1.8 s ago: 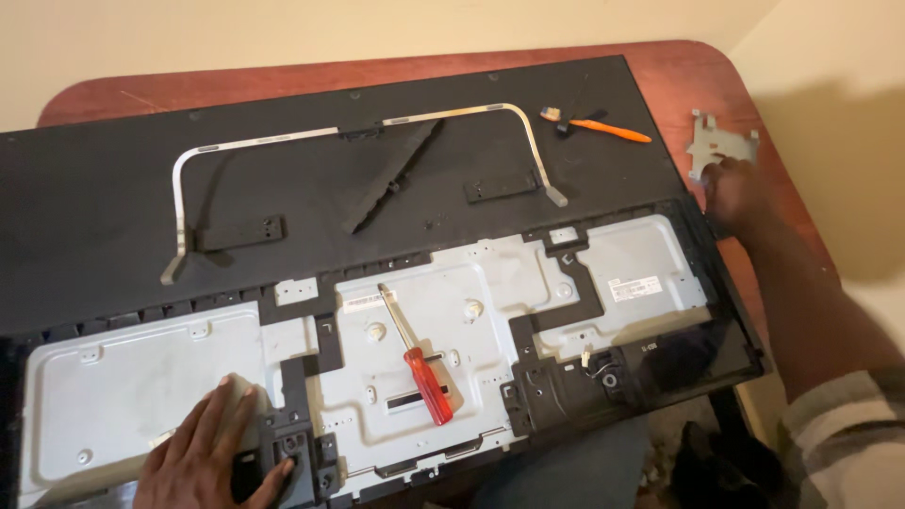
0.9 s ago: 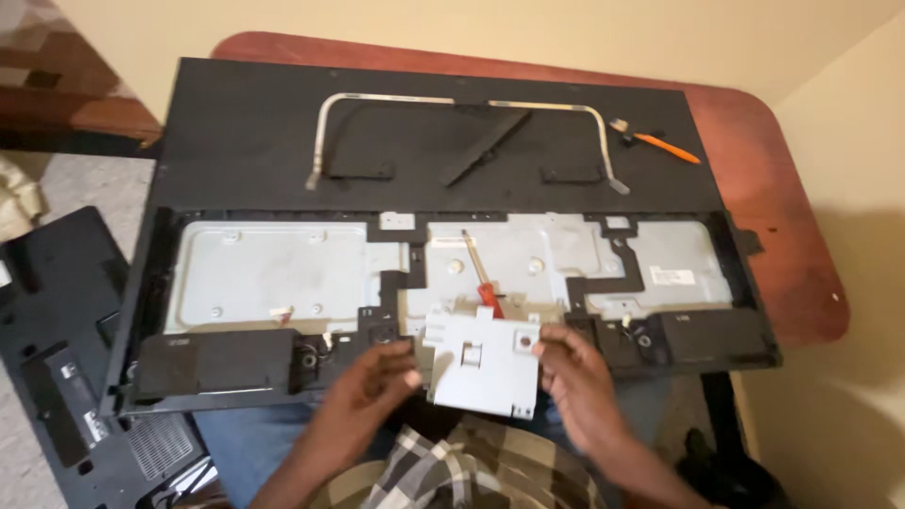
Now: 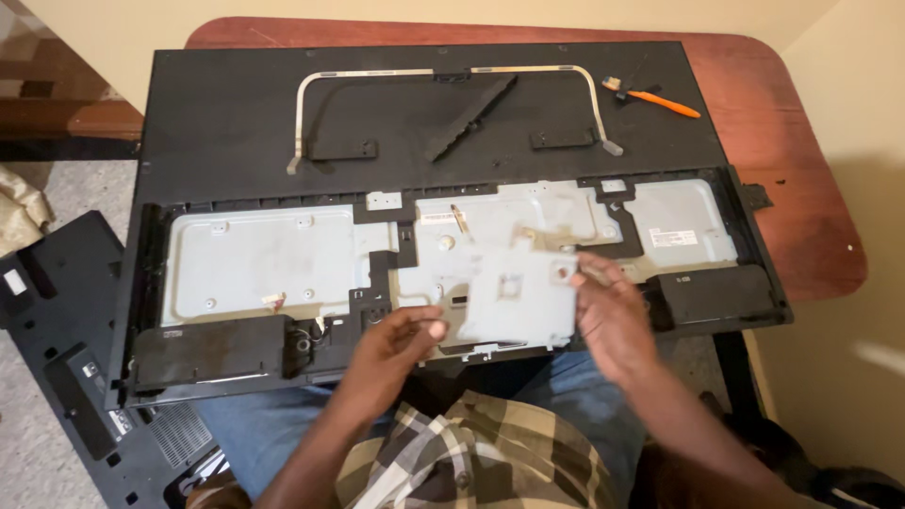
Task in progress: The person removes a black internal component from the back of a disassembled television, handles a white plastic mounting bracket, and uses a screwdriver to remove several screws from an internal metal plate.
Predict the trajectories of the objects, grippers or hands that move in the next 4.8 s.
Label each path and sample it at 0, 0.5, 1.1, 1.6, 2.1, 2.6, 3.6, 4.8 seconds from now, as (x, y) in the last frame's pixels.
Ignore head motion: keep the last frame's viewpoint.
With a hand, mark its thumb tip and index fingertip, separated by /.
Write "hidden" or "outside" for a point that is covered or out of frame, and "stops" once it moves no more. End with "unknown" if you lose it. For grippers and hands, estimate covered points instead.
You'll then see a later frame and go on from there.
light grey metal mounting bracket plate: (518, 297) (443, 313) (426, 304) (382, 283) (467, 299) (480, 299) (479, 302) (489, 302)
red-handled screwdriver: (468, 239) (475, 254) (626, 211) (604, 224) (587, 228) stops
left hand: (434, 332)/(437, 320) (411, 328)/(408, 320) (400, 318)/(393, 308) (355, 300)/(330, 280) (432, 308)/(417, 287) (442, 311)/(426, 287) (441, 313)/(419, 281) (452, 322)/(436, 284)
right hand: (572, 281)/(572, 260) (498, 283)/(502, 264) (626, 239)/(640, 230) (605, 250)/(622, 236) (531, 314)/(529, 286) (533, 312)/(531, 290) (530, 315)/(530, 296) (535, 309)/(539, 285)

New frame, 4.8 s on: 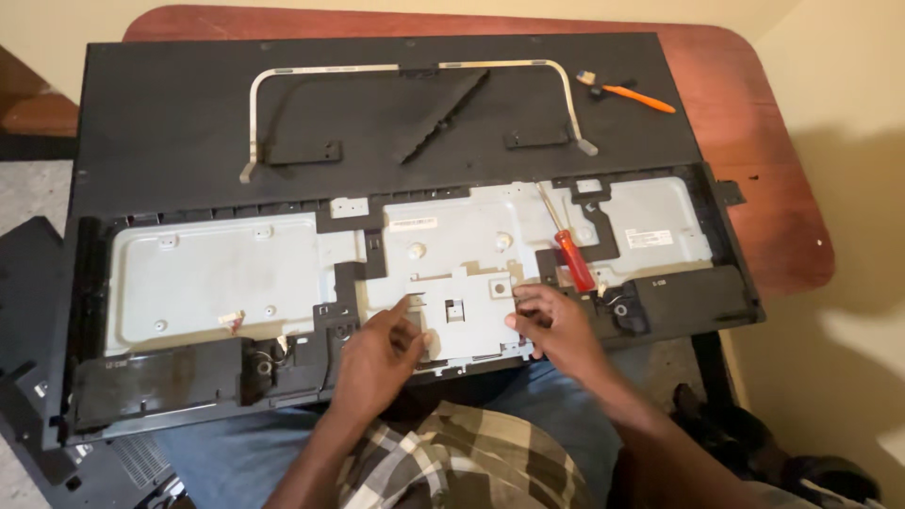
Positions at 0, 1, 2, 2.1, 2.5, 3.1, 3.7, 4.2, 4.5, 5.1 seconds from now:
light grey metal mounting bracket plate: (464, 315) (462, 277) (453, 290) (453, 291) (448, 294) (452, 304) (451, 305) (453, 274) (465, 263) (481, 392)
left hand: (425, 339)/(408, 299) (445, 324)/(447, 312) (401, 272)/(400, 247) (398, 274)/(395, 247) (400, 281)/(398, 256) (406, 306)/(397, 266) (406, 305)/(398, 275) (401, 284)/(384, 246) (443, 321)/(423, 300) (407, 381)/(403, 353)
right hand: (510, 321)/(514, 295) (501, 319)/(495, 304) (513, 311)/(513, 282) (510, 315)/(511, 279) (503, 320)/(499, 292) (508, 321)/(502, 301) (506, 320)/(502, 300) (541, 283)/(532, 258) (516, 300)/(509, 280) (510, 365)/(500, 339)

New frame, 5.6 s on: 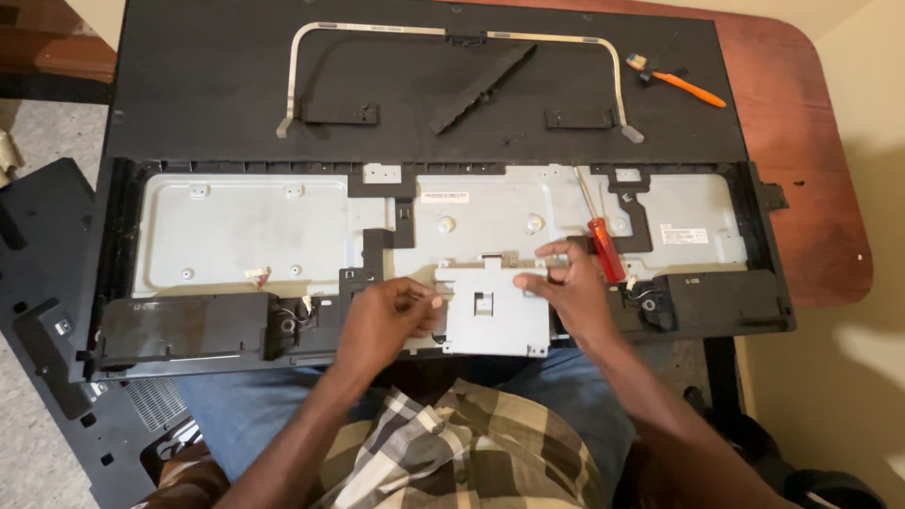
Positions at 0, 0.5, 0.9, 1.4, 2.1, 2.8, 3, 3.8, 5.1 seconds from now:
light grey metal mounting bracket plate: (493, 310) (490, 297) (481, 297) (483, 290) (484, 290) (482, 297) (482, 296) (483, 304) (504, 258)
left hand: (439, 301)/(435, 298) (430, 290)/(424, 261) (429, 295)/(422, 248) (426, 291)/(425, 253) (433, 289)/(428, 252) (432, 289)/(430, 252) (433, 292)/(430, 255) (431, 301)/(429, 266) (431, 289)/(426, 265)
right hand: (519, 279)/(535, 256) (526, 289)/(538, 251) (501, 337)/(526, 282) (521, 334)/(524, 283) (525, 319)/(530, 280) (538, 310)/(536, 279) (542, 302)/(536, 279) (533, 309)/(532, 281) (538, 305)/(540, 282)

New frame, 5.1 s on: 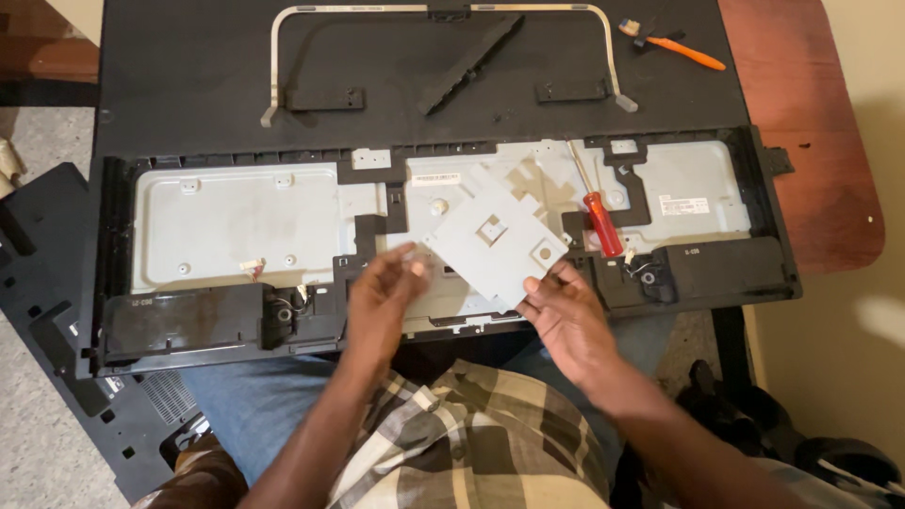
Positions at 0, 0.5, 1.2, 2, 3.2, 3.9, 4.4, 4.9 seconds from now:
light grey metal mounting bracket plate: (493, 240) (477, 249) (481, 244) (558, 212) (498, 259) (473, 242) (478, 260) (478, 296)
left hand: (422, 275)/(416, 252) (433, 259)/(439, 246) (440, 257)/(433, 229) (418, 226)/(418, 206) (455, 289)/(434, 246) (420, 263)/(407, 211) (424, 290)/(406, 235) (472, 362)/(461, 326)
right hand: (530, 286)/(531, 263) (542, 267)/(535, 250) (525, 276)/(534, 231) (602, 237)/(607, 207) (495, 304)/(502, 275) (556, 289)/(551, 270) (556, 284)/(551, 258) (543, 294)/(549, 261)

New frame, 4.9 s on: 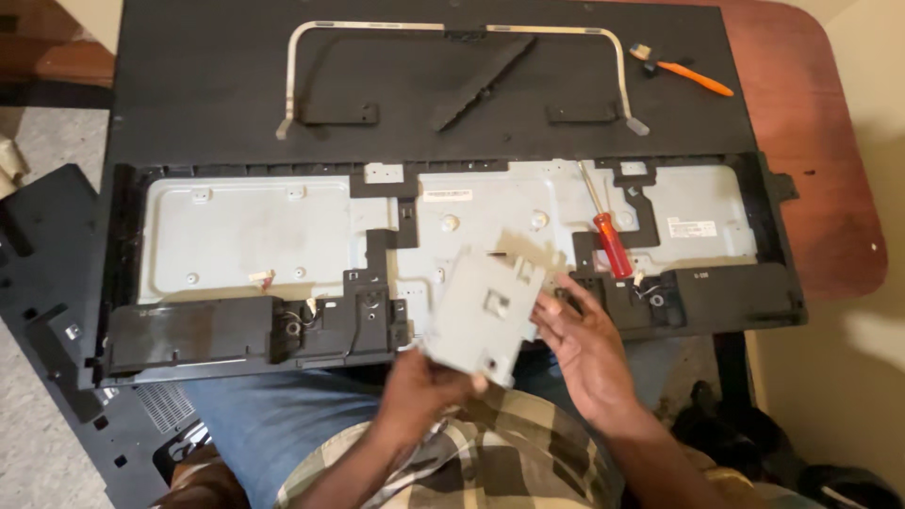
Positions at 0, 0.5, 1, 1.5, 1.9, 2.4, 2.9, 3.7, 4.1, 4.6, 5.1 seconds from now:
light grey metal mounting bracket plate: (485, 314) (484, 341) (476, 320) (477, 319) (477, 322) (474, 320) (475, 319) (479, 317) (479, 314) (453, 322) (478, 347)
left hand: (479, 381)/(468, 344) (454, 396)/(460, 392) (455, 384)/(461, 379) (452, 379)/(458, 389) (456, 385)/(460, 399) (453, 381)/(461, 391) (451, 380)/(462, 390) (437, 372)/(457, 385) (437, 375)/(456, 380) (393, 329)/(416, 323) (465, 307)/(472, 273)
right hand: (551, 313)/(555, 279) (515, 329)/(530, 295) (500, 325)/(511, 289) (501, 326)/(512, 287) (501, 331)/(509, 290) (497, 330)/(508, 289) (498, 329)/(506, 288) (551, 312)/(530, 290) (529, 326)/(521, 301) (484, 379)/(490, 359) (525, 338)/(526, 309)

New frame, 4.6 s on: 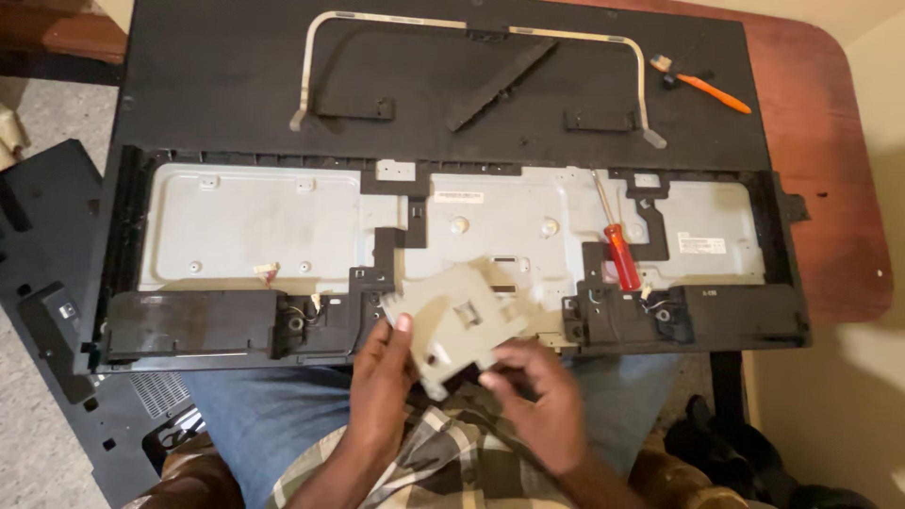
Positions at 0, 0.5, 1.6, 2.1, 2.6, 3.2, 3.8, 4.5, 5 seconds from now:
light grey metal mounting bracket plate: (460, 320) (484, 347) (497, 315) (494, 308) (494, 309) (493, 307) stops
left hand: (398, 322)/(421, 318) (475, 307)/(484, 273) (447, 334)/(448, 305) (442, 324)/(445, 301) (442, 322)/(444, 299) (444, 320)/(447, 295) (442, 318)/(443, 293) (441, 313)/(443, 287) (441, 312)/(442, 285)
right hand: (487, 380)/(495, 360) (533, 342)/(535, 312) (532, 325)/(532, 302) (509, 342)/(534, 295) (500, 360)/(527, 298) (507, 355)/(527, 313) (507, 355)/(526, 316) (502, 352)/(522, 314) (502, 351)/(519, 311)

